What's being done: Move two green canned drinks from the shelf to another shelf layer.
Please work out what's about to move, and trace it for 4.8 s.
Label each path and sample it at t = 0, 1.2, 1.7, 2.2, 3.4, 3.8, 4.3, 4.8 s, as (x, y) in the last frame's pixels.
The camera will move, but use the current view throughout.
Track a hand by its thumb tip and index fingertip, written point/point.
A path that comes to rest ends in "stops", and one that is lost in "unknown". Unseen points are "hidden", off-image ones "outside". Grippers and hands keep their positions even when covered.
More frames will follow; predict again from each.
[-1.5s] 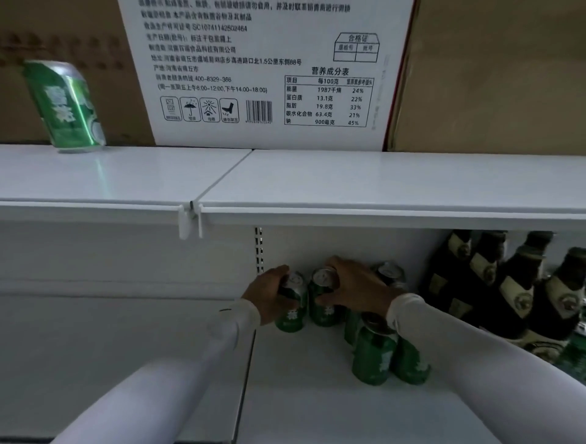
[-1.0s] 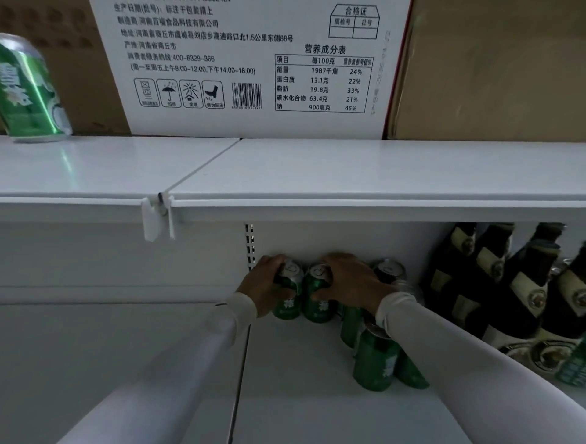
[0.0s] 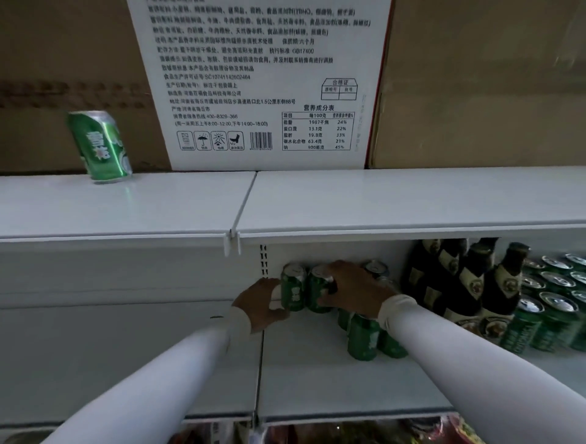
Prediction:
green beer can: hidden outside outside outside outside outside outside (289, 340)
green beer can: hidden outside outside outside outside hidden outside (335, 335)
left hand: (290, 310)/(280, 275) outside outside outside outside unknown
right hand: (317, 301)/(322, 270) outside outside outside outside unknown

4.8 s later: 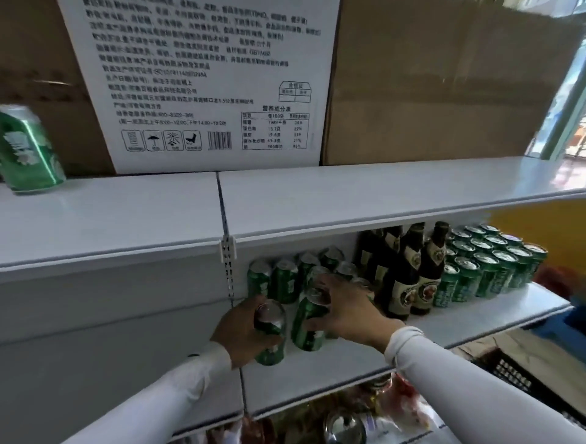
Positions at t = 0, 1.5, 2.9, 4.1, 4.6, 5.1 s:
green beer can: (269, 332) (266, 302) hidden hidden hidden hidden
green beer can: (311, 320) (291, 299) hidden hidden hidden hidden
green beer can: (27, 149) (27, 149) (27, 149) (27, 149) outside outside
left hand: (284, 339)/(275, 305) (275, 304)/(258, 273) outside outside outside outside
right hand: (300, 323)/(310, 280) (285, 304)/(290, 270) (120, 440)/(111, 342) outside outside outside

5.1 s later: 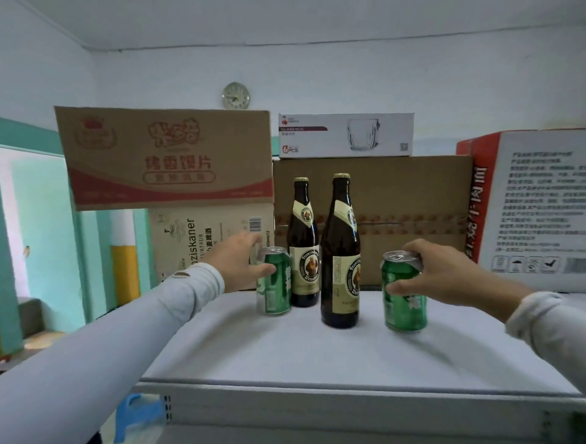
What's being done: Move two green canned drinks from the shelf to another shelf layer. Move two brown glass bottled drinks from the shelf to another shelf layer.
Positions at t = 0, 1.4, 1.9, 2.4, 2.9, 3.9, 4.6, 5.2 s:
green beer can: (274, 280) outside outside outside outside outside outside outside
green beer can: (404, 291) outside outside outside outside outside outside outside

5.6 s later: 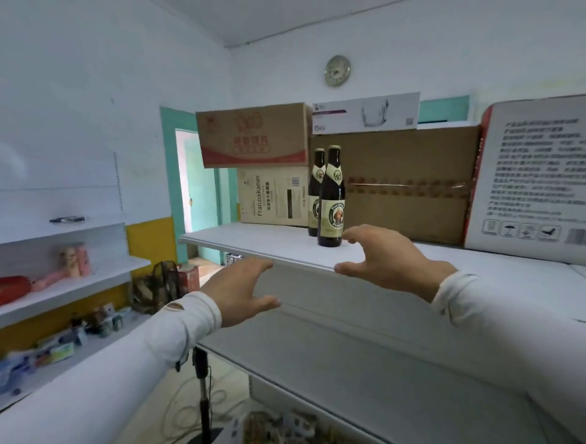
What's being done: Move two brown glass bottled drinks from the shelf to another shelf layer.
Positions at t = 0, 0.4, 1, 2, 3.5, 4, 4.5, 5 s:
brown glass beer bottle: (317, 193) (317, 193) (317, 193) (381, 195) outside outside outside outside
brown glass beer bottle: (331, 197) (331, 197) (334, 201) (426, 191) outside outside outside outside
left hand: (282, 298)/(274, 258) (301, 231)/(294, 203) (315, 198)/(306, 179) (376, 196)/(376, 178) outside outside outside outside
right hand: (333, 266)/(340, 238) (338, 220)/(348, 204) (323, 208)/(332, 190) (384, 204)/(409, 186) outside outside outside outside

